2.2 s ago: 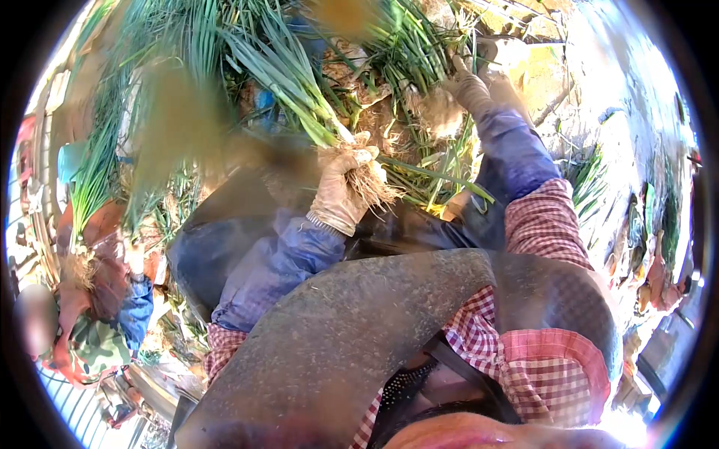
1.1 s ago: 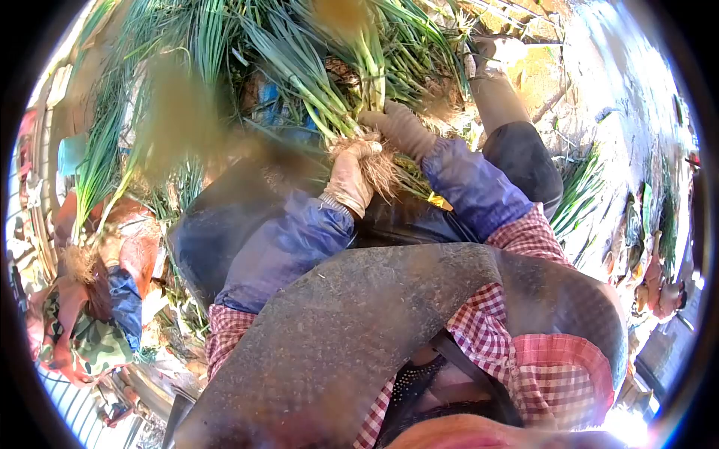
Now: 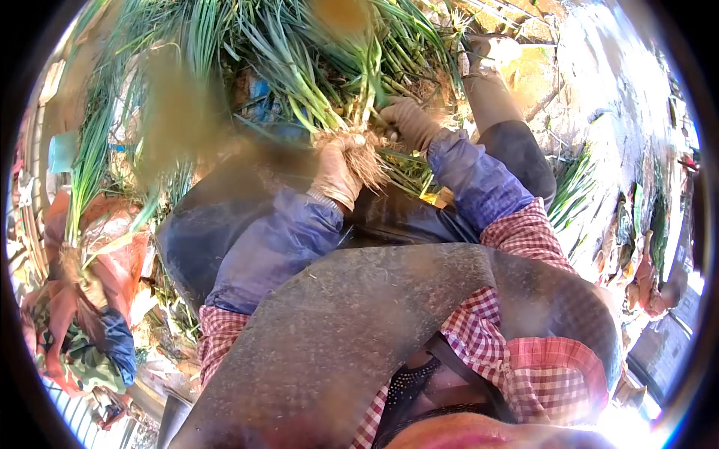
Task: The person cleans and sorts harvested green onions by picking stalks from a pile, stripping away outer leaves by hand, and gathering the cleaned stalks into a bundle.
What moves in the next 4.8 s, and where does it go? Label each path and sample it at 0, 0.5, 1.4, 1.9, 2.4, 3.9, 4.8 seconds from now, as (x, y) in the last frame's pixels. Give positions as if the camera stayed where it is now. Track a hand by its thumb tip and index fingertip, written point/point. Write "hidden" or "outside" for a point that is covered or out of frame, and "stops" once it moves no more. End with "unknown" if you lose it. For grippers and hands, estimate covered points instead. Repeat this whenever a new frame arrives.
bundle of green onions: (306, 92) (299, 94) (310, 69) (324, 78) (310, 63) (328, 81) (318, 81)
green onion stalk: hidden hidden hidden hidden hidden (412, 30) (403, 50)
left hand: (357, 141)/(360, 129) (333, 141)/(338, 135) (318, 114)/(332, 102) (340, 127)/(354, 116) (325, 125)/(346, 91) (365, 141)/(375, 116) (365, 130)/(374, 109)
right hand: (377, 118)/(372, 115) (365, 154)/(359, 151) (397, 191)/(386, 181) (368, 131)/(349, 114) (399, 130)/(390, 113) (407, 73)/(404, 57) (417, 72)/(418, 81)

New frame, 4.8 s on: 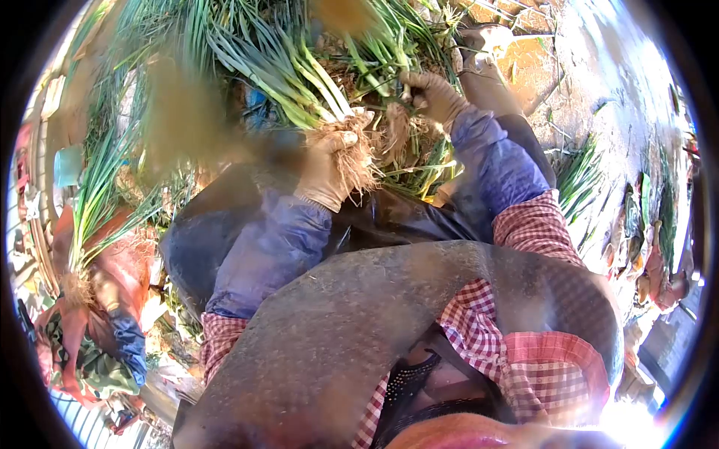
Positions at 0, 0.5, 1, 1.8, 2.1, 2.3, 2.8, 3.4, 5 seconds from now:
bundle of green onions: (301, 90) (303, 86) (303, 92) (305, 89) (303, 94) (301, 92) (306, 90) (309, 89) (324, 96)
green onion stalk: (388, 51) (384, 53) (368, 67) hidden hidden hidden hidden hidden hidden
left hand: (351, 136)/(360, 113) (359, 138)/(366, 118) (353, 139)/(357, 116) (350, 143)/(356, 118) (348, 145)/(354, 122) (340, 140)/(345, 117) (347, 148)/(356, 129) (335, 148)/(356, 119) (353, 160)/(364, 130)
right hand: (404, 72)/(406, 81) (382, 83)/(379, 82) (373, 124)/(370, 126) (363, 98)/(365, 79) (360, 89)/(356, 90) (431, 67)/(427, 62) (336, 96)/(322, 107) (368, 78)/(348, 78) (385, 126)/(379, 128)

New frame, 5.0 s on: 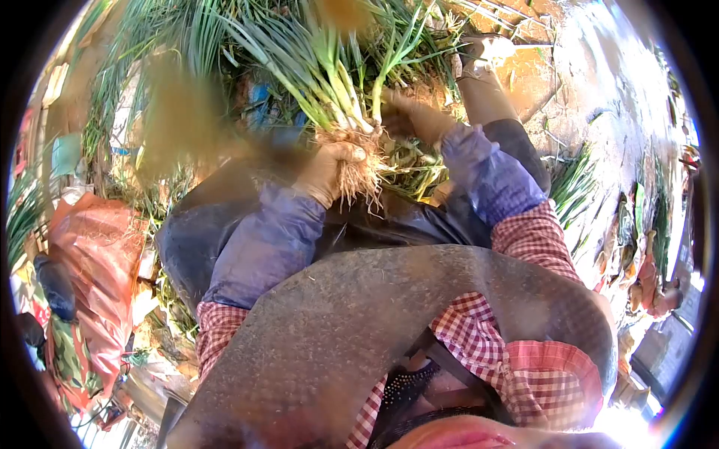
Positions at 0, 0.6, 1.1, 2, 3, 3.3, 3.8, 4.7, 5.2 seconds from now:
bundle of green onions: (329, 92) (318, 90) (310, 94) (270, 56) (316, 77) (326, 78) (340, 81) (317, 82) (326, 81)
green onion stalk: hidden hidden hidden (368, 61) (401, 54) (406, 46) (400, 58) hidden hidden
left hand: (355, 155)/(366, 128) (353, 144)/(362, 127) (341, 138)/(350, 127) (265, 134)/(292, 89) (354, 140)/(361, 117) (366, 143)/(376, 120) (359, 137)/(367, 120) (355, 138)/(360, 133) (355, 132)/(364, 124)
right hand: (386, 125)/(380, 127) (383, 61)/(375, 66) (371, 162)/(367, 155) (380, 112)/(392, 112) (406, 101)/(386, 94) (394, 82)/(380, 83) (395, 112)/(398, 112) (365, 73)/(367, 80) (399, 177)/(397, 173)

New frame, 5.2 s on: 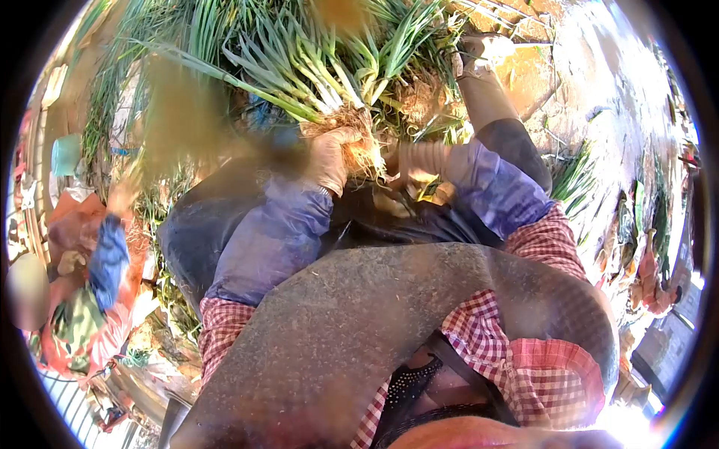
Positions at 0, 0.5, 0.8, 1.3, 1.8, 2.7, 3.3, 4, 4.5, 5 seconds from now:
bundle of green onions: (324, 81) (311, 79) (311, 82) (313, 82) (314, 75) (316, 66) (322, 72) (320, 76) (310, 79) (322, 74)
left hand: (352, 132)/(361, 123) (350, 135)/(356, 131) (347, 130)/(357, 126) (350, 132)/(361, 125) (347, 131)/(356, 114) (320, 127)/(337, 103) (329, 128)/(346, 108) (331, 132)/(342, 115) (337, 127)/(350, 120) (331, 125)/(338, 105)
right hand: (397, 176)/(395, 172) (358, 78)/(358, 66) (369, 66)/(366, 56) (373, 68)/(373, 71) (371, 68)/(358, 76) (386, 145)/(383, 141) (365, 113)/(359, 110) (422, 137)/(412, 123) (358, 72)/(359, 71) (394, 186)/(387, 177)

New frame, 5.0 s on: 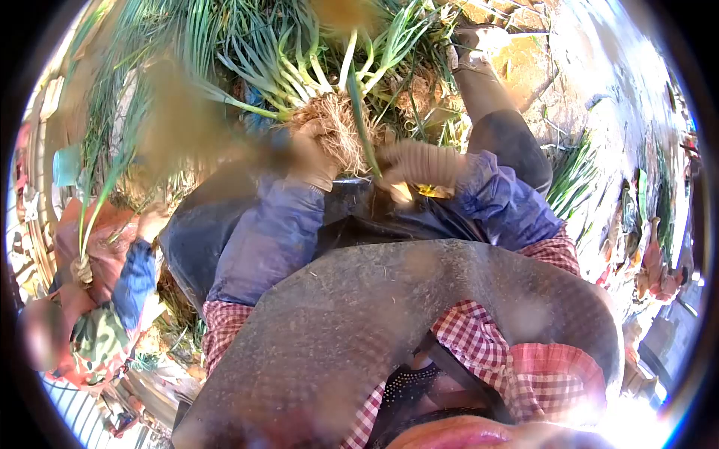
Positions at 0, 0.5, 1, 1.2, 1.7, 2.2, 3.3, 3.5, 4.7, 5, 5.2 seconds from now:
bundle of green onions: (315, 73) (312, 74) (315, 76) (321, 73) (321, 71) (327, 81) (348, 90) (351, 80) (408, 63) (411, 76) (436, 70)
left hand: (326, 123)/(332, 103) (330, 125)/(341, 111) (330, 123)/(339, 103) (325, 120)/(334, 100) (320, 125)/(336, 102) (347, 140)/(360, 131) (383, 147)/(383, 135) (405, 160)/(398, 134) (378, 178)/(389, 152) (368, 161)/(361, 133) (340, 125)/(318, 91)
right hand: (392, 181)/(385, 172) (367, 98)/(368, 88) (368, 108)/(363, 115) (373, 180)/(363, 176) (397, 126)/(376, 97) (369, 111)/(371, 112) (358, 159)/(384, 113) (383, 133)/(385, 116) (505, 104)/(474, 92) (489, 120)/(483, 105) (531, 107)/(521, 75)

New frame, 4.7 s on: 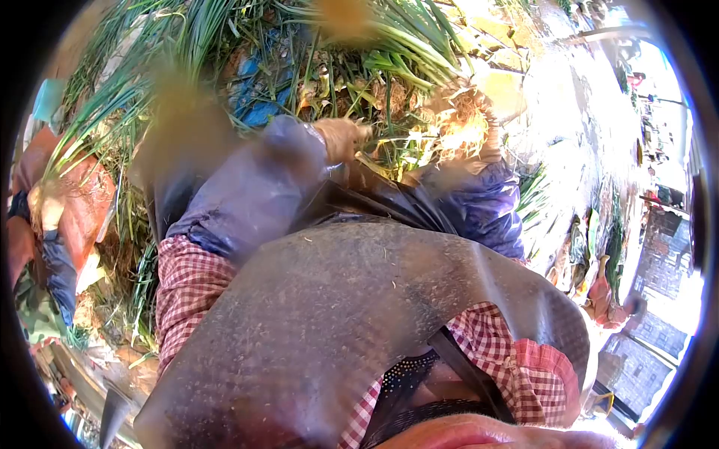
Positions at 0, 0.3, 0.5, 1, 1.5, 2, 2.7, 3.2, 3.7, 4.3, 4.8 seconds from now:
bundle of green onions: (410, 54) (407, 67) (435, 58) (500, 64) outside (405, 73) (375, 83) (211, 203) (201, 216) (172, 236) (157, 251)
left hand: (355, 152)/(368, 133) (353, 130)/(350, 108) (351, 77)/(341, 49) (329, 102)/(346, 78) (322, 53)/(323, 31) (422, 57)/(469, 87) (376, 141)/(382, 126) (116, 328)/(106, 278) (108, 339)/(97, 304) (82, 339)/(67, 301) (70, 357)/(46, 327)
right hand: (480, 98)/(456, 88) (465, 112)/(461, 101) (501, 103)/(496, 80) (620, 98)/(593, 34) unknown

